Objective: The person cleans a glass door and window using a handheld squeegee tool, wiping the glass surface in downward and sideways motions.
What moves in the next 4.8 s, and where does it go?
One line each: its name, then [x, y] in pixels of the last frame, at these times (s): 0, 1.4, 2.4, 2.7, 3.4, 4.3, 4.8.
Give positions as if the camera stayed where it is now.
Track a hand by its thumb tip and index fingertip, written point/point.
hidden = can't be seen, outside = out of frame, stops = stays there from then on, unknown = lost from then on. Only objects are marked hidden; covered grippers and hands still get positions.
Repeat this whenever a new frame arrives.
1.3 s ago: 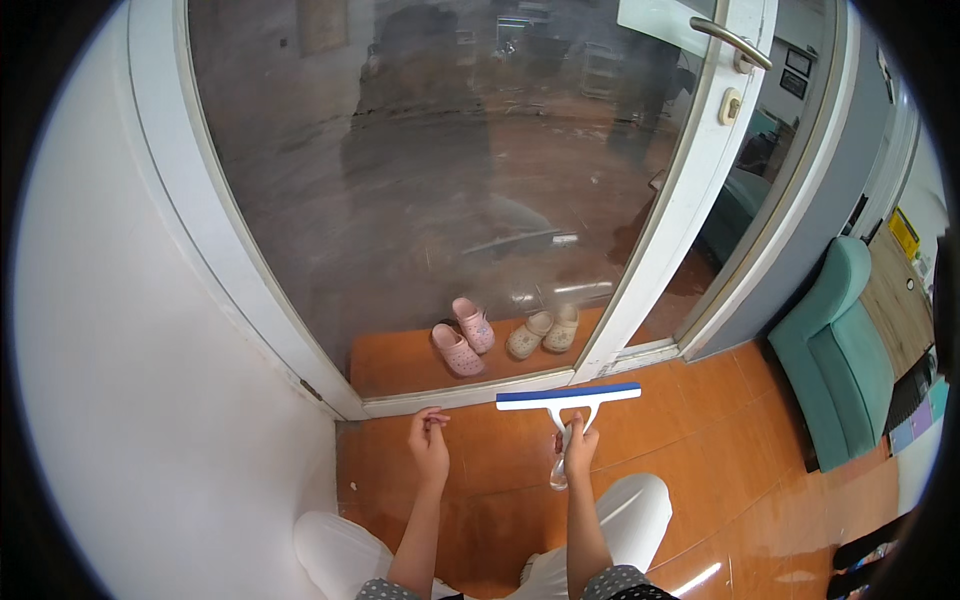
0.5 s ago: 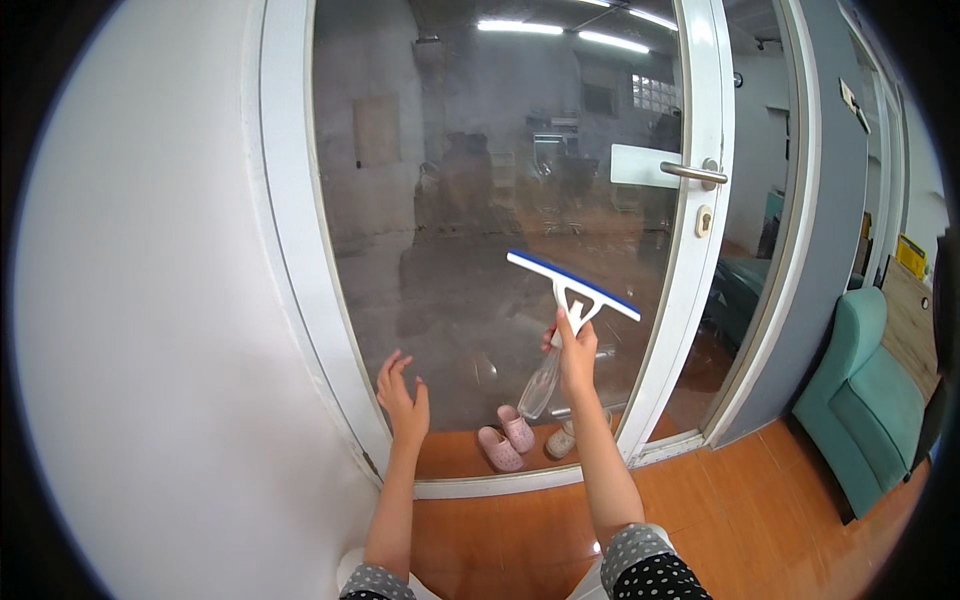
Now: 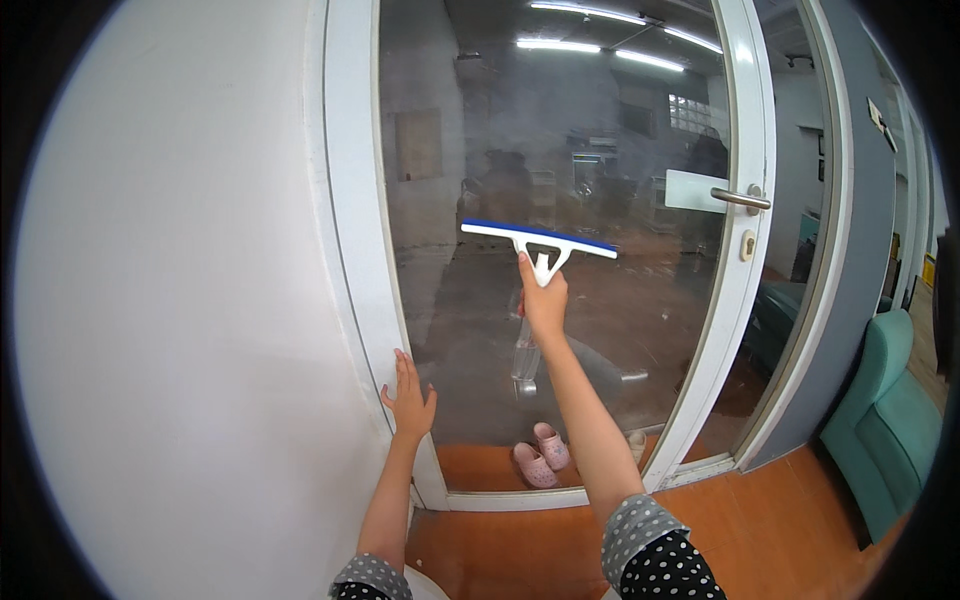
white squeegee with blue blade and spray bottle: [540, 250] [479, 352] [445, 335] [528, 328] [647, 351] [647, 341] [641, 389]
left hand: [429, 388]/[404, 354] [419, 383]/[399, 356] [422, 382]/[399, 356] [433, 380]/[401, 358] [552, 443]/[548, 417] [572, 440]/[579, 438] [591, 464]/[599, 460]
right hand: [523, 256]/[527, 277] [461, 372]/[486, 373] [443, 366]/[468, 349] [529, 360]/[557, 344] [638, 367]/[643, 376] [635, 355]/[644, 362] [630, 403]/[639, 407]

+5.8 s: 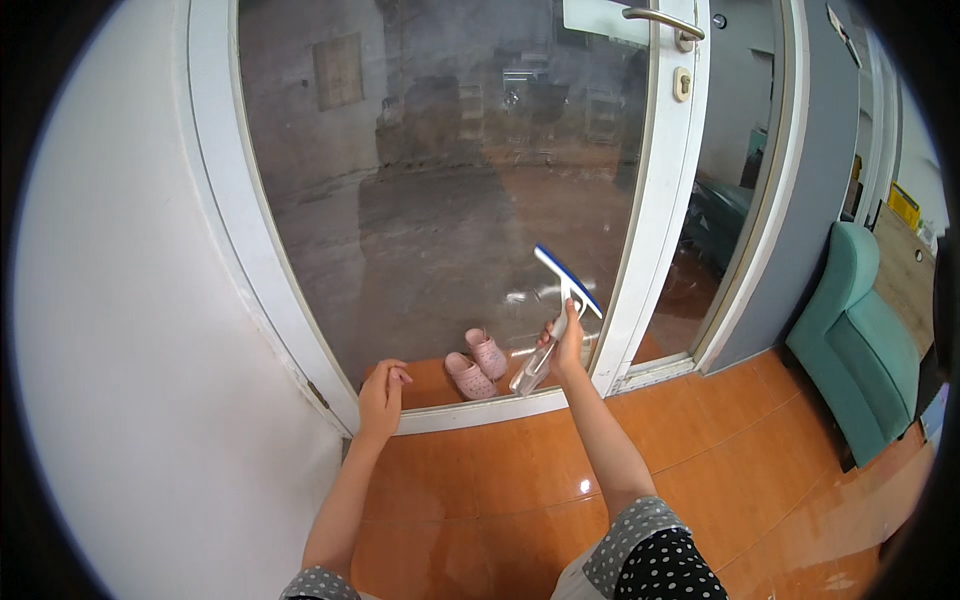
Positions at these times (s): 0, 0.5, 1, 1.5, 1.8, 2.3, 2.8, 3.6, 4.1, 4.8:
white squeegee with blue blade and spray bottle: [570, 288] [539, 267] [422, 284] [383, 276] [379, 301] [396, 345] [355, 334] [555, 323] [564, 296] [560, 345]
left hand: [395, 371]/[403, 369] [352, 354]/[364, 350] [317, 366]/[330, 363] [300, 370]/[314, 366] [305, 376]/[319, 373] [315, 373]/[327, 371] [320, 371]/[331, 370] [401, 361]/[409, 362] [434, 368]/[438, 368] [453, 385]/[456, 384]
right hand: [571, 300]/[558, 316] [545, 273]/[521, 288] [413, 294]/[406, 308] [369, 295]/[376, 306] [364, 323]/[381, 319] [392, 375]/[414, 368] [353, 368]/[372, 359] [542, 350]/[573, 349] [554, 312]/[566, 317] [548, 356]/[554, 354]

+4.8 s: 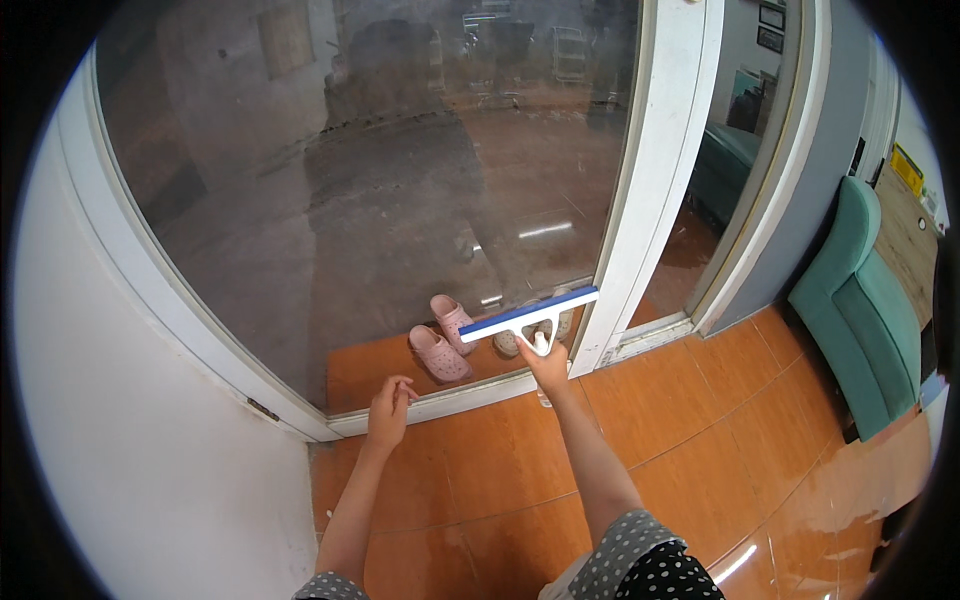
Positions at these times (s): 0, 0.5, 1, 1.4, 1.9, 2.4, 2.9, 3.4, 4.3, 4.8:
white squeegee with blue blade and spray bottle: [533, 322] [528, 331] [379, 371] [306, 387] [312, 378] [383, 355] [391, 393] [384, 412] [504, 360] [328, 397]
left hand: [405, 385]/[409, 381] [413, 391]/[418, 388] [334, 395]/[338, 392] [270, 423]/[275, 420] [271, 431]/[275, 427] [318, 412]/[323, 412] [329, 432]/[328, 429] [303, 444]/[303, 439] [343, 433]/[343, 427] [286, 442]/[286, 439]
right hand: [518, 338]/[525, 333] [513, 347]/[517, 344] [381, 411]/[400, 395] [319, 416]/[328, 400] [322, 408]/[337, 394] [388, 388]/[413, 368] [394, 415]/[421, 414] [393, 432]/[419, 424] [512, 405]/[531, 380] [350, 425]/[348, 404]

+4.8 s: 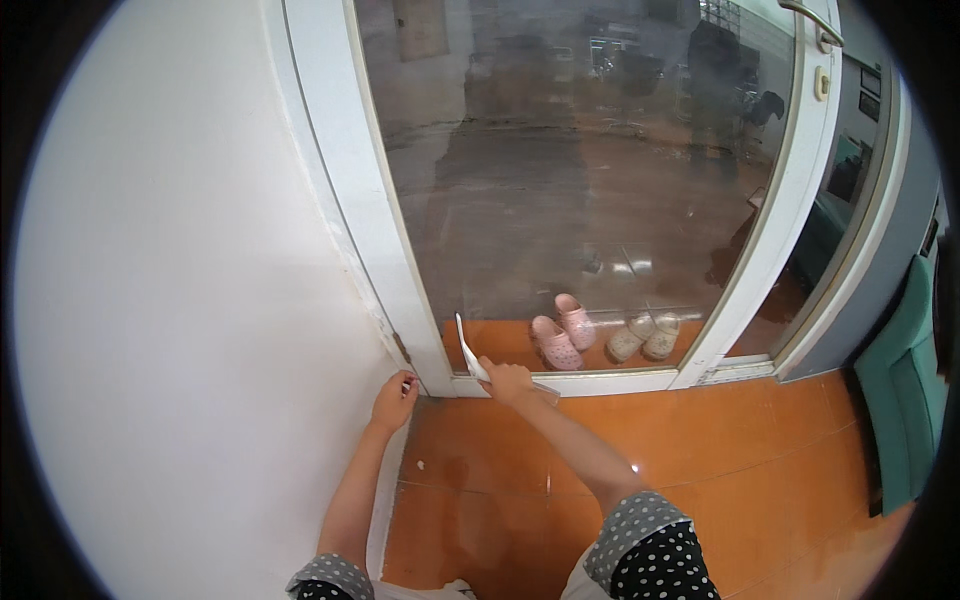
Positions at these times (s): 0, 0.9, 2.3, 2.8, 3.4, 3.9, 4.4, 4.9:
white squeegee with blue blade and spray bottle: [468, 352] [499, 355] [449, 333] [469, 325] [647, 328] [618, 341] [492, 353] [454, 360]
left hand: [416, 384]/[415, 381] [455, 378]/[455, 375] [447, 378]/[446, 374] [435, 380]/[435, 376] [521, 373]/[519, 370] [542, 374]/[540, 370] [478, 388]/[475, 387] [449, 396]/[449, 394]
right hand: [481, 382]/[485, 362] [505, 380]/[530, 376] [455, 364]/[478, 360] [475, 356]/[498, 352] [647, 358]/[670, 355] [623, 375]/[642, 372] [501, 381]/[519, 373] [462, 383]/[481, 376]

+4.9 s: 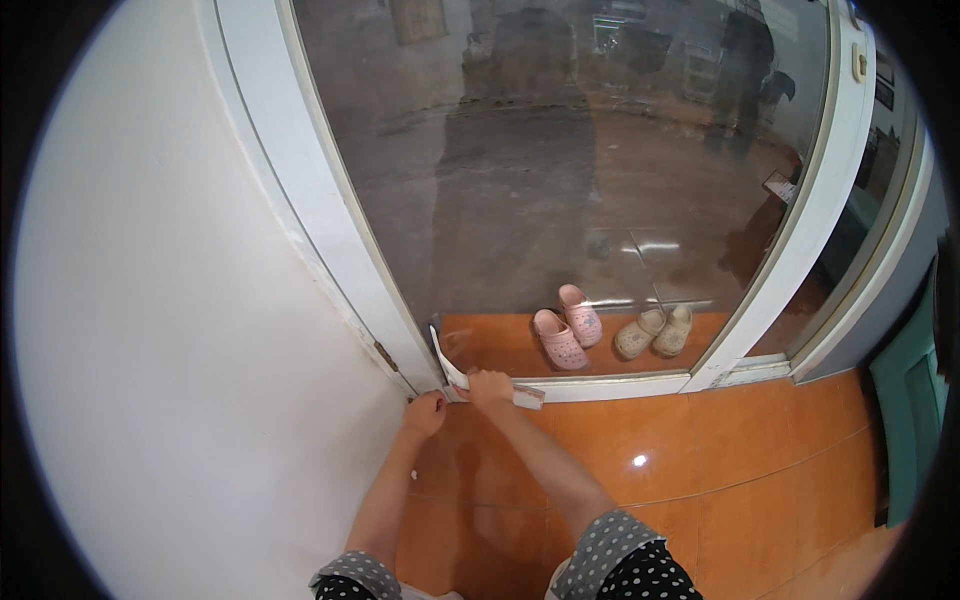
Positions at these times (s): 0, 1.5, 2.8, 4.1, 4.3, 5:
white squeegee with blue blade and spray bottle: [447, 364] [711, 352] [712, 345] [523, 358] [575, 355] [711, 353]
left hand: [443, 403]/[442, 401] [566, 401]/[563, 400] [566, 398]/[563, 397] [481, 404]/[479, 397] [511, 401]/[510, 394] [574, 408]/[575, 404]
right hand: [456, 389]/[477, 381] [707, 380]/[726, 381] [707, 375]/[726, 374] [539, 386]/[559, 372] [593, 383]/[611, 367] [710, 383]/[729, 377]

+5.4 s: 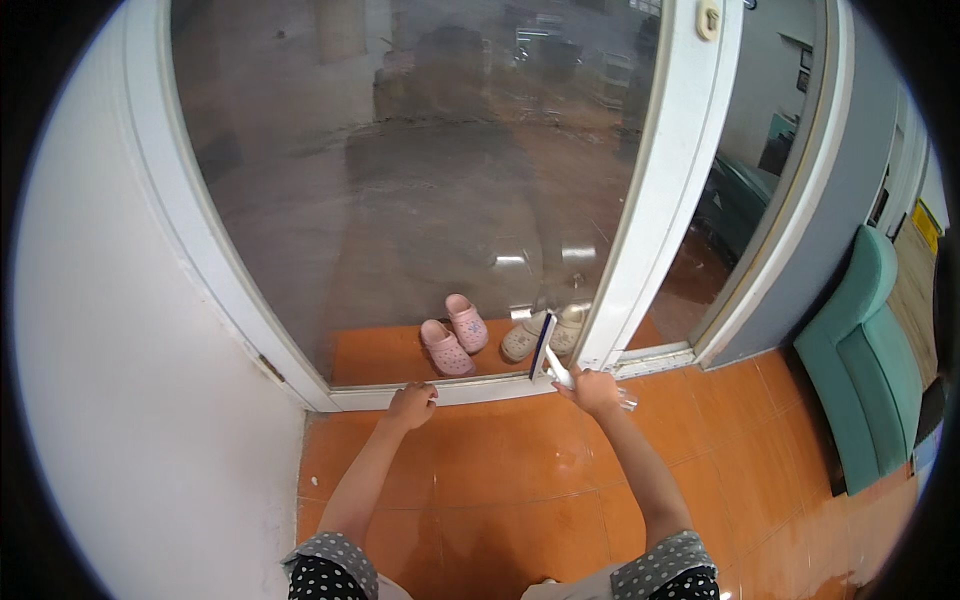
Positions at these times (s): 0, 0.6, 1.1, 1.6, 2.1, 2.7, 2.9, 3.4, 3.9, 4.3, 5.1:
white squeegee with blue blade and spray bottle: [549, 352] [273, 316] [371, 256] [565, 273] [591, 295] [563, 227] [704, 119] hidden hidden hidden hidden
left hand: [430, 404]/[432, 398] [300, 367]/[300, 364] [347, 359]/[349, 356] [422, 387]/[424, 379] [434, 382]/[440, 373] [480, 323]/[507, 328] [606, 287]/[664, 332] unknown
right hand: [554, 387]/[578, 377] [292, 349]/[312, 331] [386, 298]/[423, 278] [574, 313]/[602, 301] [586, 334]/[613, 332] [522, 275]/[521, 296] [680, 117]/[691, 204] unknown

